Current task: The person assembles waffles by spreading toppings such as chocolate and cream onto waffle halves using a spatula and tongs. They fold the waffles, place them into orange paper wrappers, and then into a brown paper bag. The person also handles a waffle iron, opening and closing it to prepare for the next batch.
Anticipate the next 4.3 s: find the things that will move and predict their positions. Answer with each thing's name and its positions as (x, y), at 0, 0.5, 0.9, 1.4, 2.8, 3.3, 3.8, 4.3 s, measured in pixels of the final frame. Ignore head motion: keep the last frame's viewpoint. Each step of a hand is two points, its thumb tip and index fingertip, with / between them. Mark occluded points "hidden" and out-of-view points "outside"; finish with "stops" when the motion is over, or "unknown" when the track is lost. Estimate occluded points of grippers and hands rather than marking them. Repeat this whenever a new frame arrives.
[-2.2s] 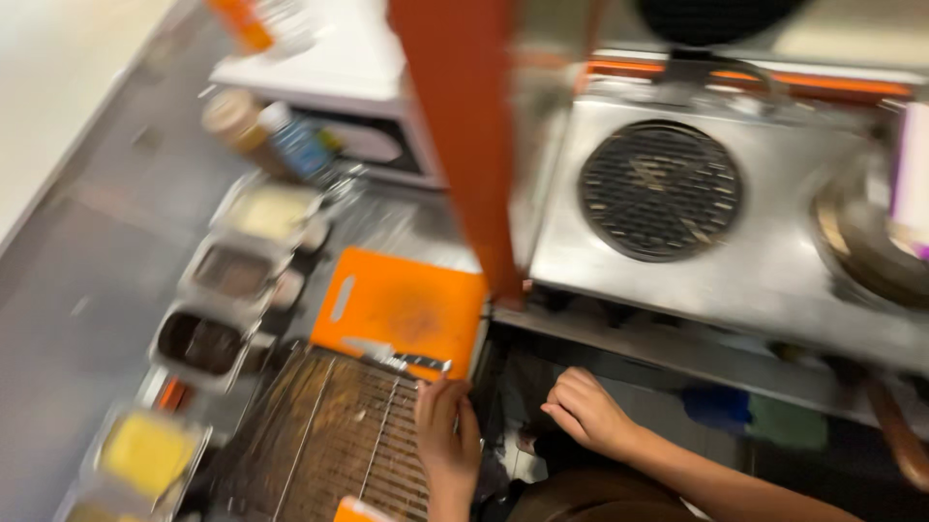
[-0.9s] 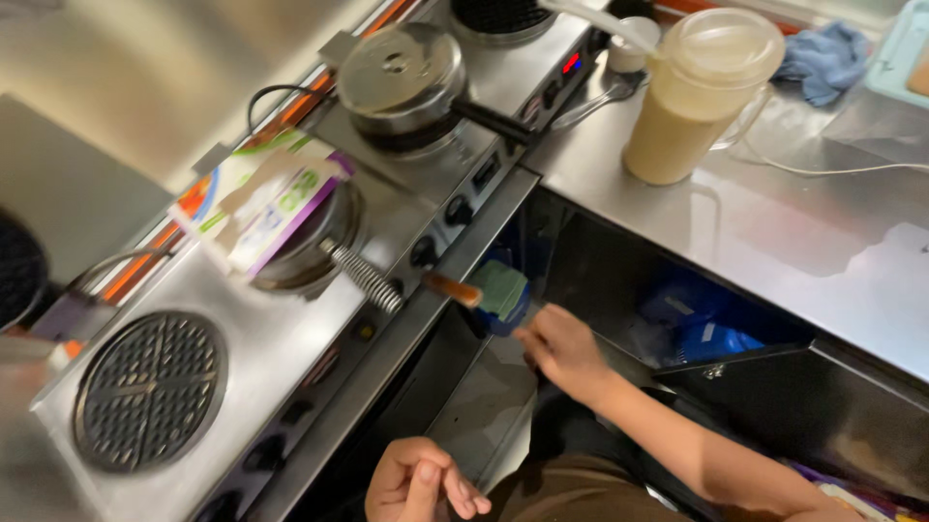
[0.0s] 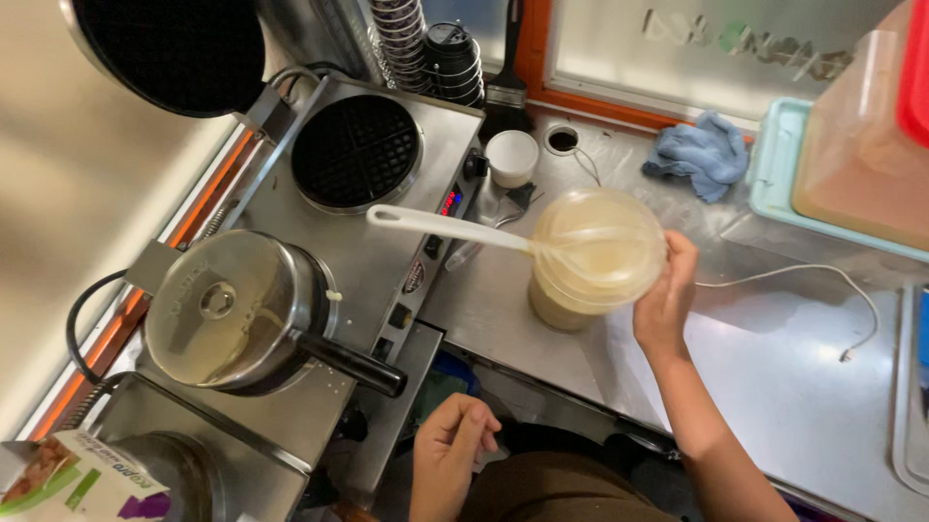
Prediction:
plastic batter pitcher with lid and white ladle: (589, 261) (628, 216) (564, 157) stops
slotted metal spatula with wooden handle: (353, 512) (353, 512) (353, 512) (364, 327) (301, 279) (285, 292) (297, 284) (308, 287)
left hand: (477, 404)/(488, 426) (474, 380)/(487, 396) (501, 325)/(506, 334) (427, 343)/(385, 331) (318, 345)/(302, 290) (294, 361)/(293, 294) (322, 324)/(312, 271) (314, 343)/(315, 285)
right hand: (667, 257)/(659, 234) (702, 212)/(699, 199) (654, 219)/(659, 180) (464, 243)/(448, 227) (442, 234)/(423, 246) (415, 254)/(398, 264) (408, 273)/(393, 283) (409, 280)/(396, 287)

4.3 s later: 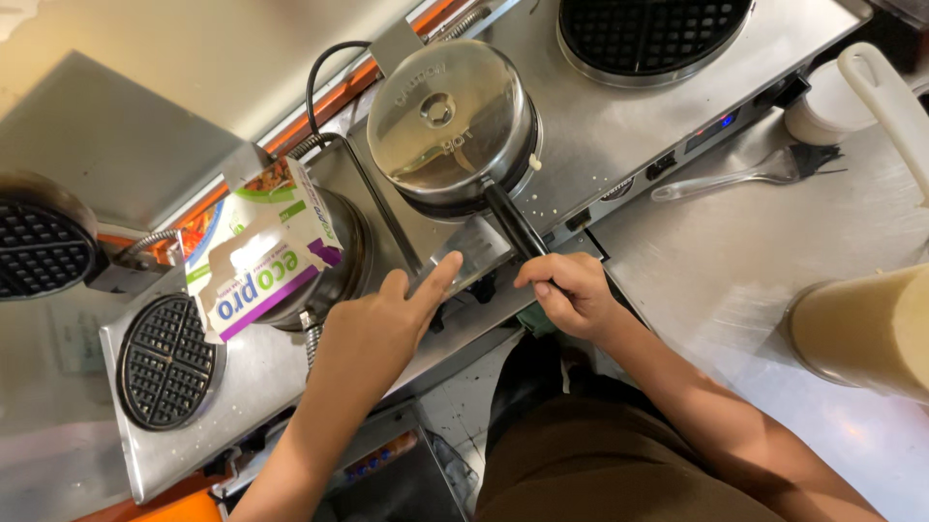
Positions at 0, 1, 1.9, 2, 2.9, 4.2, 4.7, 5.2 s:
slotted metal spatula with wooden handle: (450, 267) (431, 281) (487, 229) (499, 210) (485, 207) (481, 206) (490, 209) (506, 199)
left hand: (431, 309)/(452, 256) (406, 310)/(428, 264) (475, 250)/(473, 232) (490, 228)/(483, 216) (470, 201)/(465, 206) (454, 205)/(459, 199) (460, 220)/(461, 211) (484, 213)/(479, 191)
right hand: (541, 282)/(526, 283) (530, 296)/(514, 296) (506, 303)/(488, 303) (505, 305)/(489, 305) (497, 305)/(482, 306) (496, 301)/(480, 302) (498, 304)/(484, 304) (506, 296)/(490, 294)

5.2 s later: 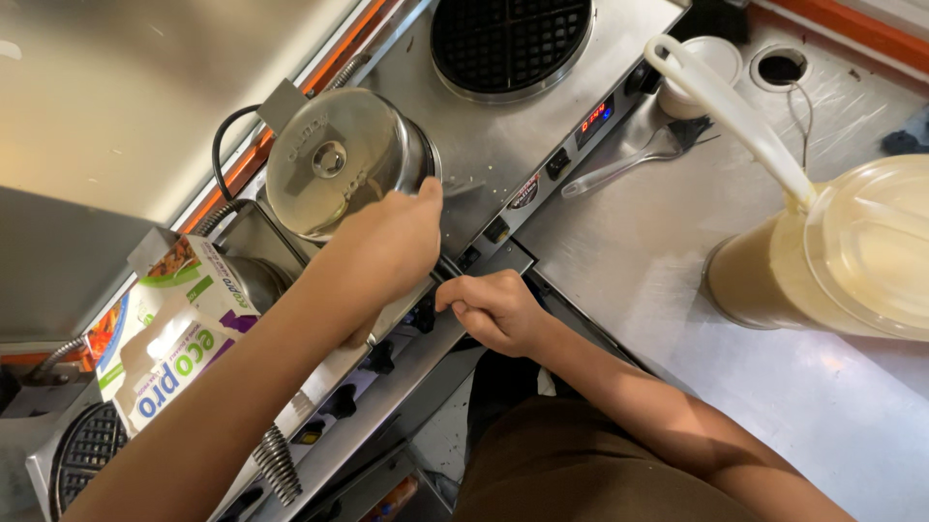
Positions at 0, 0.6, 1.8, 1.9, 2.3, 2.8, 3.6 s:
slotted metal spatula with wooden handle: (441, 206) (443, 218) (535, 118) (552, 103) (442, 162) (217, 284) (248, 441)
left hand: (423, 223)/(421, 199) (431, 225)/(429, 220) (517, 103)/(526, 95) (524, 95)/(544, 82) (450, 208)/(456, 211) (196, 343)/(196, 284) (249, 459)/(253, 428)
right hand: (463, 304)/(445, 304) (472, 298)/(453, 304) (501, 266)/(480, 272) (504, 267)/(483, 269) (538, 264)/(504, 254) (624, 285)/(603, 281) (462, 435)/(472, 408)

